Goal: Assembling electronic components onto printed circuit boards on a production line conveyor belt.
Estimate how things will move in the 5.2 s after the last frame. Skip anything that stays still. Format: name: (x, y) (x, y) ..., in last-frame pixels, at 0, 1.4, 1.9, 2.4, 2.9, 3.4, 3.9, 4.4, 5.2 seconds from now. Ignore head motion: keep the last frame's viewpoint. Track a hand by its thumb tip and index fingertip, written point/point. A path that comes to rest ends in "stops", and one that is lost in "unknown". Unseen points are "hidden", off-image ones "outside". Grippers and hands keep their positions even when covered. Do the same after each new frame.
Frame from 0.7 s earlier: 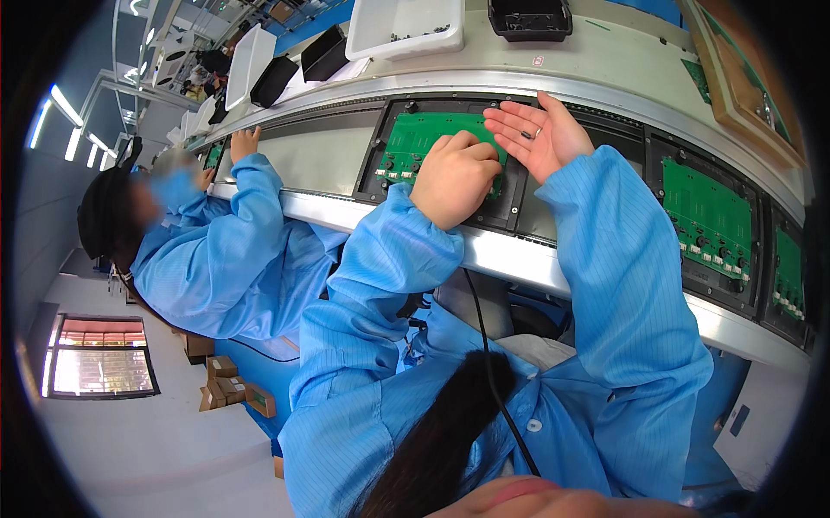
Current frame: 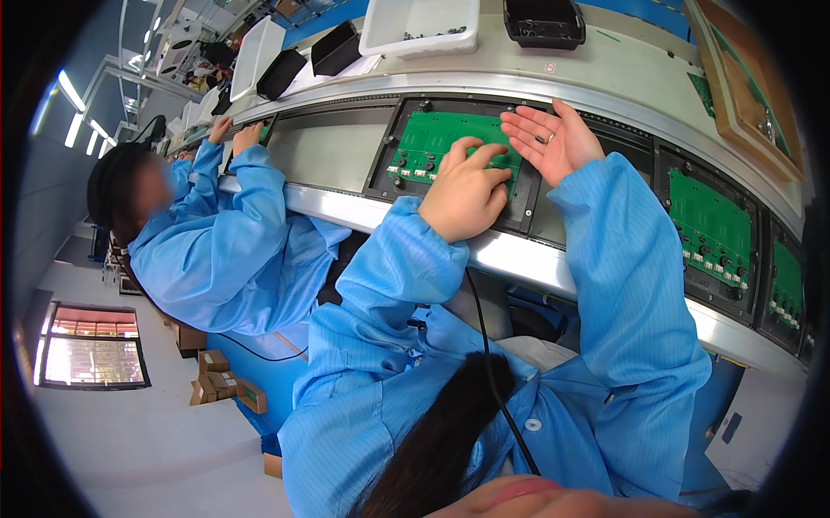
small black capacitor: (541, 139) hidden hidden hidden hidden (473, 174) stops
left hand: (497, 188)/(505, 176) (466, 154)/(469, 146) (471, 166)/(475, 161) (474, 169)/(476, 165) (475, 172)/(477, 167) (423, 120)/(425, 114) (377, 109)/(364, 89) stops

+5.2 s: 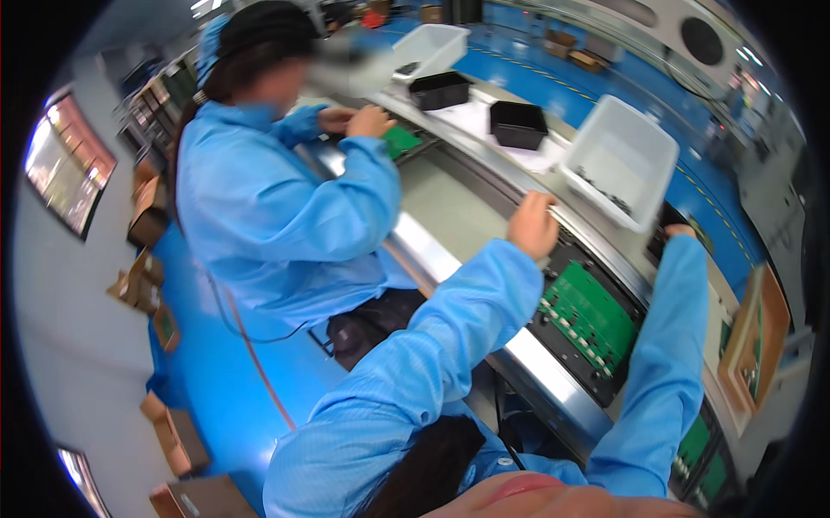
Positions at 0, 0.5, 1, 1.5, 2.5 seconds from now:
left hand: (545, 218)/(552, 204) (545, 217)/(552, 207) (548, 216)/(553, 205) (646, 317)/(651, 312) (570, 246)/(573, 242)
right hand: (649, 206)/(648, 208) (683, 226)/(681, 230) (649, 301)/(642, 299) (650, 306)/(643, 300) (693, 327)/(691, 329)

